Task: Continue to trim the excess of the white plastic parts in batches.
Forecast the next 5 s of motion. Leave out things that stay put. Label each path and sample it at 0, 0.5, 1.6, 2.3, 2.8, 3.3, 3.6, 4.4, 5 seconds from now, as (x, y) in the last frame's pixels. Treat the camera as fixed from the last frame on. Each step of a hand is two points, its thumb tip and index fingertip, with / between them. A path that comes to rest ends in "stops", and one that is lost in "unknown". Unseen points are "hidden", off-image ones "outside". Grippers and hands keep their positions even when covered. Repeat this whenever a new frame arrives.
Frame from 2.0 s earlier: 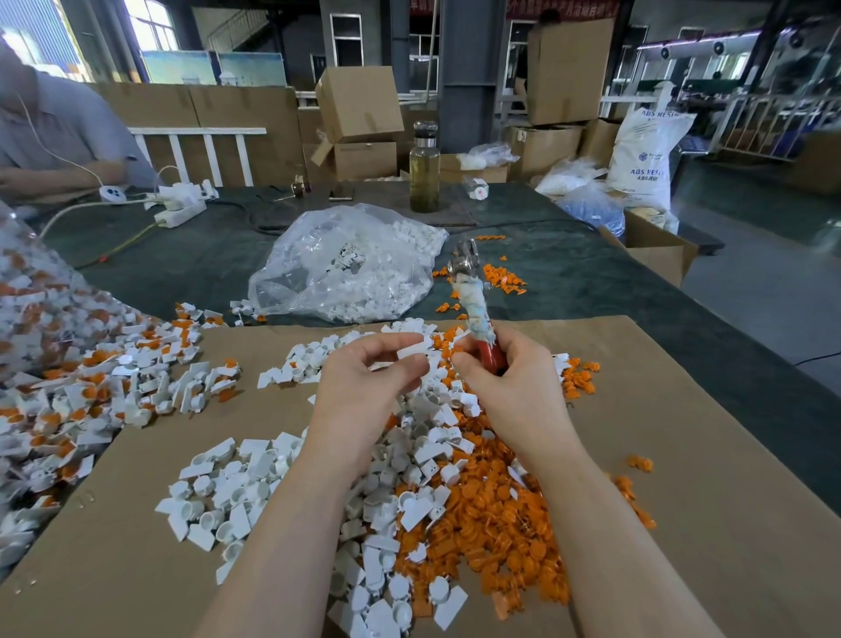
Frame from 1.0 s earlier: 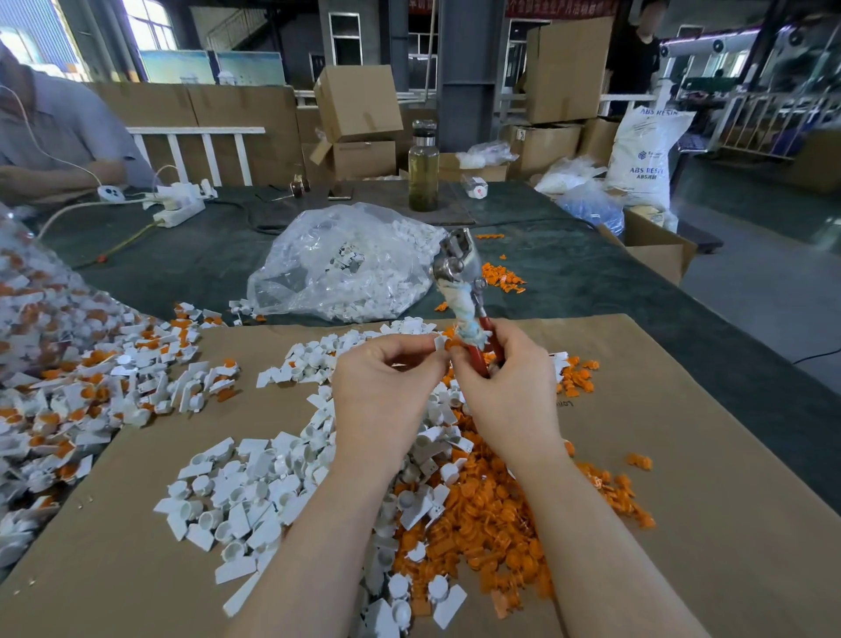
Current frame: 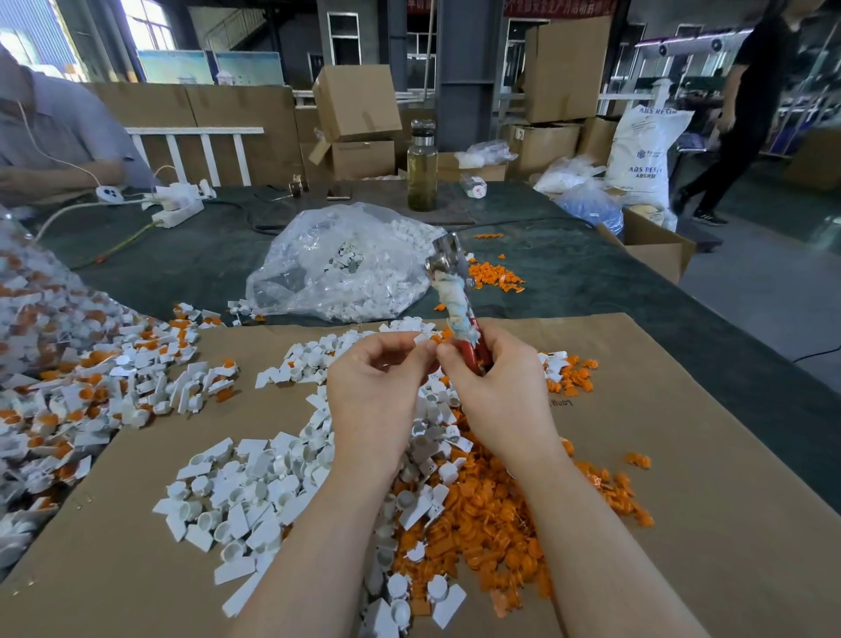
red-handled pliers wrapped in tape: (456, 303) (454, 311) (463, 303) (429, 351) (423, 364) (425, 350) (463, 332) (466, 373) (456, 377)
small white plastic part: (426, 338) (401, 335) (426, 340) (370, 326) (365, 326) (323, 323) hidden hidden hidden
small orange plastic insert: (440, 338) (415, 335) (440, 340) (385, 326) (377, 324) hidden hidden hidden hidden
left hand: (429, 339)/(424, 339) (410, 338)/(407, 335) (432, 342)/(427, 342) (380, 330)/(379, 329) (374, 330)/(374, 328) (327, 328)/(324, 319) (255, 392)/(256, 394) (356, 378)/(353, 385) (363, 398)/(365, 386)
right hand: (437, 339)/(443, 349) (435, 368)/(439, 364) (440, 342)/(456, 368) (423, 409)/(445, 403) (432, 420)/(433, 418) (436, 393)/(451, 399) (470, 377)/(480, 386) (483, 404)/(497, 408) (477, 405)/(489, 412)

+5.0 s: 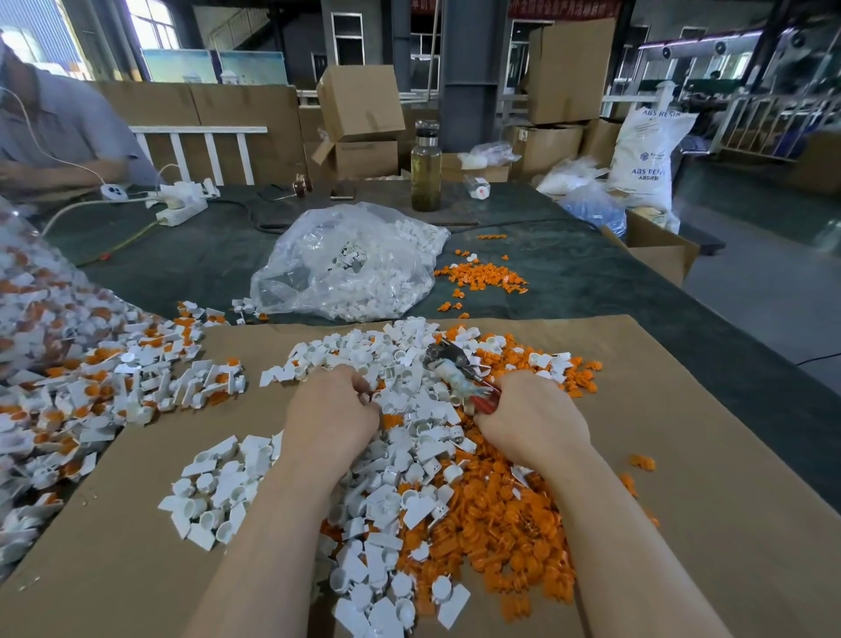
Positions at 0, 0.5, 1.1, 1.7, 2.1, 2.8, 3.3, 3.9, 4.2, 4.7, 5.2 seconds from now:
red-handled pliers wrapped in tape: (460, 378) (482, 324) (473, 307) (493, 299) (488, 297) (486, 298) (465, 302) (465, 309) (456, 346) (435, 358) (430, 357)
small white plastic part: hidden (385, 363) (436, 356) (432, 345) (431, 341) (447, 338) (436, 338) (413, 334) (393, 328) (378, 324) (371, 321)
small orange plastic insert: hidden hidden (454, 354) (456, 343) (457, 336) (459, 336) (450, 340) (428, 335) (408, 327) (393, 321) (386, 320)
left hand: (367, 397)/(370, 385) (399, 355)/(399, 352) (447, 369)/(454, 333) (432, 333)/(447, 343) (440, 351)/(434, 344) (453, 340)/(454, 337) (441, 337)/(440, 338) (420, 337)/(418, 337) (401, 328)/(398, 329) (386, 325)/(383, 323) (377, 326)/(375, 321)
right hand: (481, 406)/(493, 413) (475, 369)/(475, 373) (457, 351)/(454, 344) (468, 343)/(468, 346) (459, 333)/(465, 337) (458, 333)/(468, 333) (451, 343)/(456, 353) (449, 371)/(450, 368) (453, 410)/(444, 396) (448, 425)/(434, 417) (437, 412)/(436, 411)

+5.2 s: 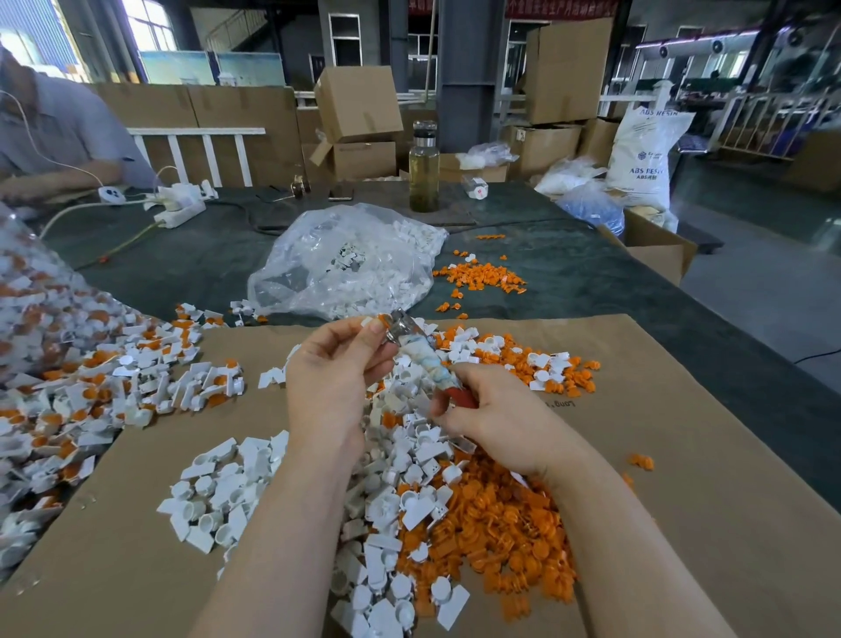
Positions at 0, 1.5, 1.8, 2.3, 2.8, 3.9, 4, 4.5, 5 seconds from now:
red-handled pliers wrapped in tape: (428, 358) (467, 376) (479, 345) (485, 313) (478, 308) (475, 300) (473, 299) (474, 297) (462, 303)
small white plastic part: (369, 322) (245, 391) stops
small orange plastic insert: (384, 321) hidden (255, 397) stops
small white plastic part: hidden hidden hidden hidden (423, 355) (439, 343) (443, 344) (448, 345) (431, 341)
left hand: (376, 327)/(373, 322) (326, 406)/(325, 416) (343, 382)/(353, 393) (400, 366)/(414, 349) (415, 352)/(409, 340) (441, 346)/(443, 343) (447, 346)/(449, 341) (449, 349)/(455, 343) (435, 341)/(433, 345)
right hand: (436, 412)/(435, 412) (488, 405)/(501, 410) (483, 376)/(499, 389) (464, 347)/(472, 366) (465, 351)/(465, 344) (456, 344)/(473, 331) (455, 344)/(472, 328) (457, 342)/(471, 324) (453, 345)/(459, 325)

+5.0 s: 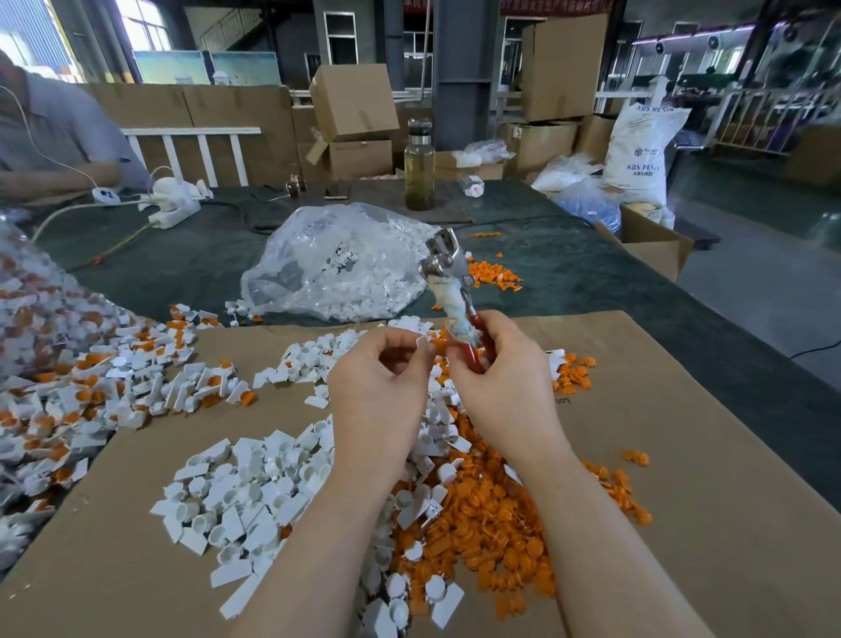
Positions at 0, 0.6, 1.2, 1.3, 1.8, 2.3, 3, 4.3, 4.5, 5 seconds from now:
red-handled pliers wrapped in tape: (455, 301) (447, 308) (436, 353) (431, 357) (423, 359) (445, 342) (479, 364) (449, 377) (449, 376) (453, 353)
small white plastic part: (424, 339) (422, 335) (371, 323) (372, 323) (367, 324) (313, 337) hidden hidden hidden hidden
small orange plastic insert: (439, 343) (436, 339) (386, 323) (386, 322) (381, 323) hidden hidden hidden hidden hidden
left hand: (428, 339)/(426, 343) (424, 336)/(423, 340) (381, 327)/(383, 326) (381, 327)/(383, 325) (379, 331)/(380, 326) (315, 338)/(315, 328) (238, 402)/(217, 396) (357, 370)/(359, 366) (360, 351)/(368, 357) (384, 338)/(391, 350)
right hand: (446, 343)/(452, 322) (436, 347)/(442, 337) (434, 408)/(446, 399) (432, 412)/(450, 404) (441, 413)/(429, 410) (453, 385)/(469, 390) (504, 401)/(508, 401) (468, 401)/(479, 405) (475, 405)/(482, 407) (464, 384)/(477, 392)

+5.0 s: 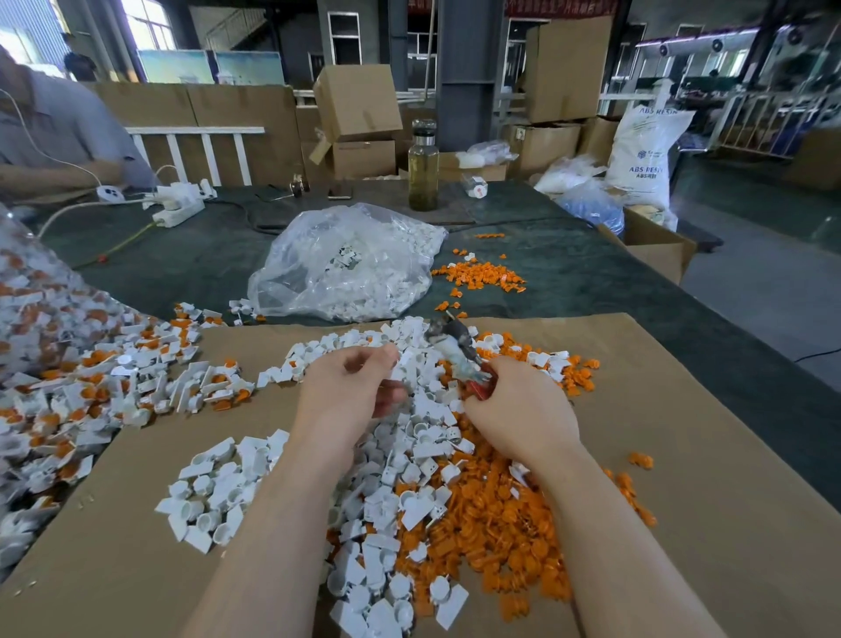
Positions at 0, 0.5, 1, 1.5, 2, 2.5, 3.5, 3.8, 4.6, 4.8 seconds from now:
red-handled pliers wrapped in tape: (457, 354) (462, 317) (460, 310) (472, 307) (483, 302) (476, 307) (462, 311) (462, 346) (445, 360) (443, 361)
small white plastic part: (392, 350) (431, 365) (429, 365) (433, 356) (431, 352) (430, 346) (418, 344) (399, 336) (389, 330) (386, 330)
small orange plastic insert: hidden hidden hidden hidden (450, 339) (446, 339) (434, 340) (414, 332) (402, 326) (401, 328)
left hand: (389, 338)/(396, 351) (442, 369)/(444, 350) (451, 363)/(453, 345) (449, 356)/(430, 344) (442, 359)/(432, 351) (443, 355)/(430, 345) (429, 343)/(423, 342) (409, 337)/(404, 331) (396, 332)/(396, 327) (394, 336)/(394, 329)
right hand: (468, 385)/(482, 393) (449, 362)/(444, 360) (442, 358)/(447, 365) (448, 347)/(452, 355) (455, 337)/(462, 337) (451, 338)/(462, 343) (453, 364)/(447, 353) (456, 405)/(452, 390) (460, 414)/(445, 412) (463, 411)/(447, 411)

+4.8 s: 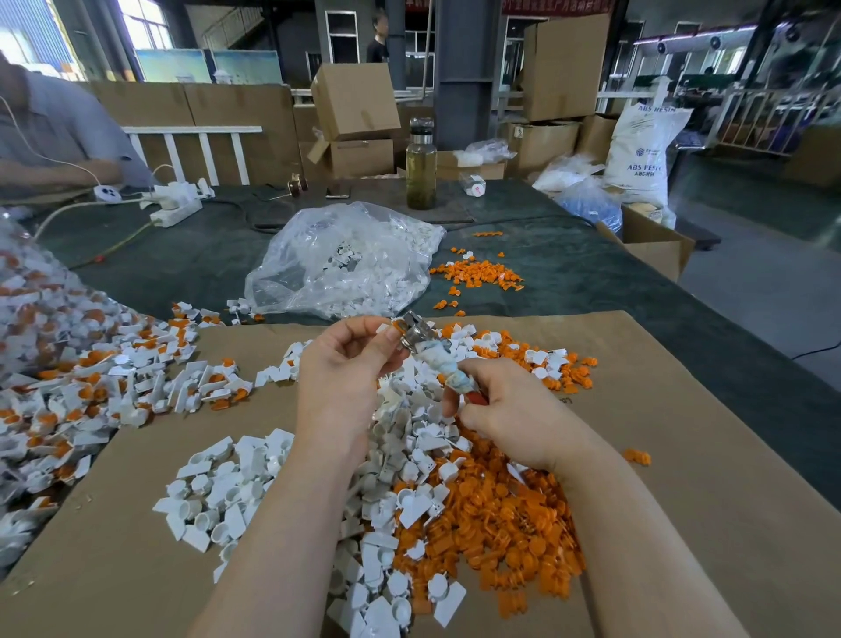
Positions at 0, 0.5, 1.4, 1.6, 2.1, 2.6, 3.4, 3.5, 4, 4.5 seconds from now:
red-handled pliers wrapped in tape: (440, 359) (467, 339) (464, 374) (459, 385) (474, 346) (477, 311) (477, 300) (476, 301) stops
small white plastic part: (384, 329) (282, 367) hidden hidden hidden hidden hidden hidden hidden hidden
small white plastic part: hidden hidden hidden hidden hidden (400, 364) (422, 346) (423, 346) (436, 341) (443, 344)
left hand: (392, 334)/(391, 327) (281, 363)/(281, 362) (359, 377)/(361, 364) (373, 395)/(378, 374) (342, 400)/(341, 407) (397, 350)/(405, 343) (428, 343)/(430, 341) (428, 347)/(433, 339) (443, 347)/(442, 340) (446, 349)/(455, 340)
right hand: (461, 409)/(445, 409) (481, 379)/(492, 386) (486, 404)/(494, 405) (482, 412)/(491, 410) (472, 375)/(489, 385) (461, 353)/(461, 350) (449, 341)/(454, 334) (450, 341)/(456, 335) stops

